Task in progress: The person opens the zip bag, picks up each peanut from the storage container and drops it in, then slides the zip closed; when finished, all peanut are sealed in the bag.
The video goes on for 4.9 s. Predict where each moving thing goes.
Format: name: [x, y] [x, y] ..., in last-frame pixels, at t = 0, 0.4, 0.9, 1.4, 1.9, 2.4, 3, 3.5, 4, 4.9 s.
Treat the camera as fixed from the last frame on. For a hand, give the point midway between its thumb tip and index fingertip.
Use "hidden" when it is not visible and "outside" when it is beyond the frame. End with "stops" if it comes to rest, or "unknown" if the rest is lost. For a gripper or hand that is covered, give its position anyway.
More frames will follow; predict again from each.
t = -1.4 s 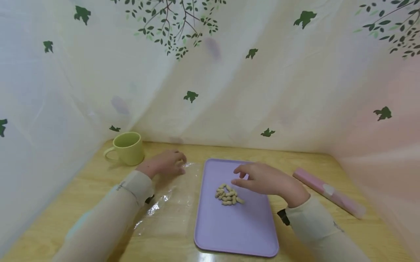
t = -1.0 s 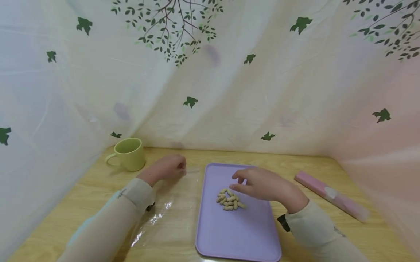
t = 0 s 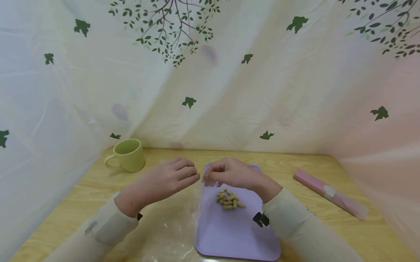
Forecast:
clear plastic zip bag: [174, 217] [178, 217] [178, 217] [182, 212] [182, 204] [180, 193] [174, 183] [176, 184] [183, 193] [179, 191]
left hand: [195, 176] [201, 179] [202, 182] [202, 186] [197, 186] [184, 176] [196, 167] [193, 170] [195, 175] [191, 172]
right hand: [205, 180] [209, 182] [212, 182] [217, 175] [223, 173] [227, 180] [215, 194] [214, 188] [218, 181] [231, 192]

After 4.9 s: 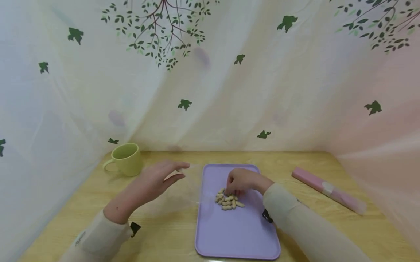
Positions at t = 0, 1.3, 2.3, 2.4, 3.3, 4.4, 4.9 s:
peanut in shell: [228, 194] [208, 186] hidden hidden hidden hidden hidden
peanut in shell: [222, 191] [222, 191] [222, 191] [222, 191] [222, 191] [212, 180] [204, 182]
right hand: [229, 192] [209, 183] [219, 172] [219, 177] [222, 190] [212, 176] [205, 178]

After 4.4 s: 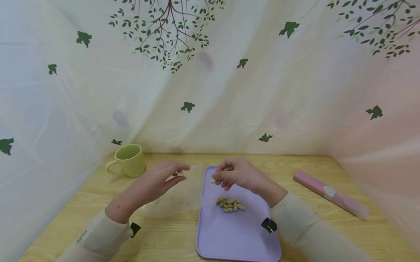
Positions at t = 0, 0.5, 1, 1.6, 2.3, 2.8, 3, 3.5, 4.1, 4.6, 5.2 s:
peanut in shell: [237, 201] [237, 201] [237, 201] [237, 201] [237, 201] [236, 202] [235, 203] [236, 202] [236, 193] [231, 185] [217, 183]
right hand: [214, 177] [208, 179] [216, 167] [230, 181] [239, 198] [237, 202] [236, 202] [236, 201] [237, 191] [231, 184] [218, 183]

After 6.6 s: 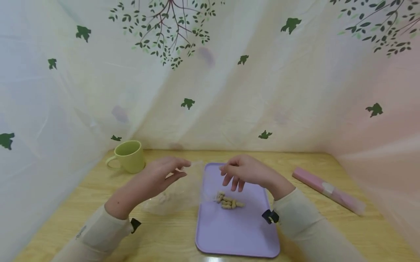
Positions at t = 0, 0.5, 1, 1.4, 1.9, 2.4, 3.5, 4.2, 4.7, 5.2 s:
peanut in shell: [221, 194] [221, 194] [221, 194] [222, 194] [223, 194] [225, 180] [208, 182] hidden hidden hidden
right hand: [221, 173] [224, 179] [223, 191] [224, 194] [224, 193] [225, 181] [209, 184] [222, 172] [238, 184] [241, 202]

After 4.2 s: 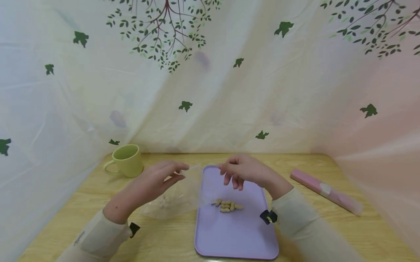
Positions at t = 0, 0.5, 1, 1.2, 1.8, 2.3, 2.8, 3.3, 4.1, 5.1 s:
peanut in shell: [239, 207] [239, 207] [239, 207] [238, 206] [237, 208] [235, 195] [217, 187] [207, 190] hidden hidden
right hand: [220, 173] [236, 185] [239, 203] [239, 208] [239, 209] [237, 198] [218, 190] [208, 191] [218, 178] [233, 205]

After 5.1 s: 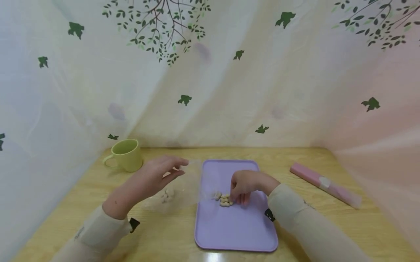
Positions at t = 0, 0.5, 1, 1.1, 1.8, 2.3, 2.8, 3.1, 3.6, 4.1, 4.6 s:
peanut in shell: [231, 199] [230, 200] [228, 194] [226, 192] [220, 180] [211, 182] [205, 183] hidden hidden hidden hidden
right hand: [233, 200] [230, 202] [230, 195] [229, 193] [222, 178] [213, 179] [207, 183] [209, 174] [218, 162] [222, 186] [225, 199]

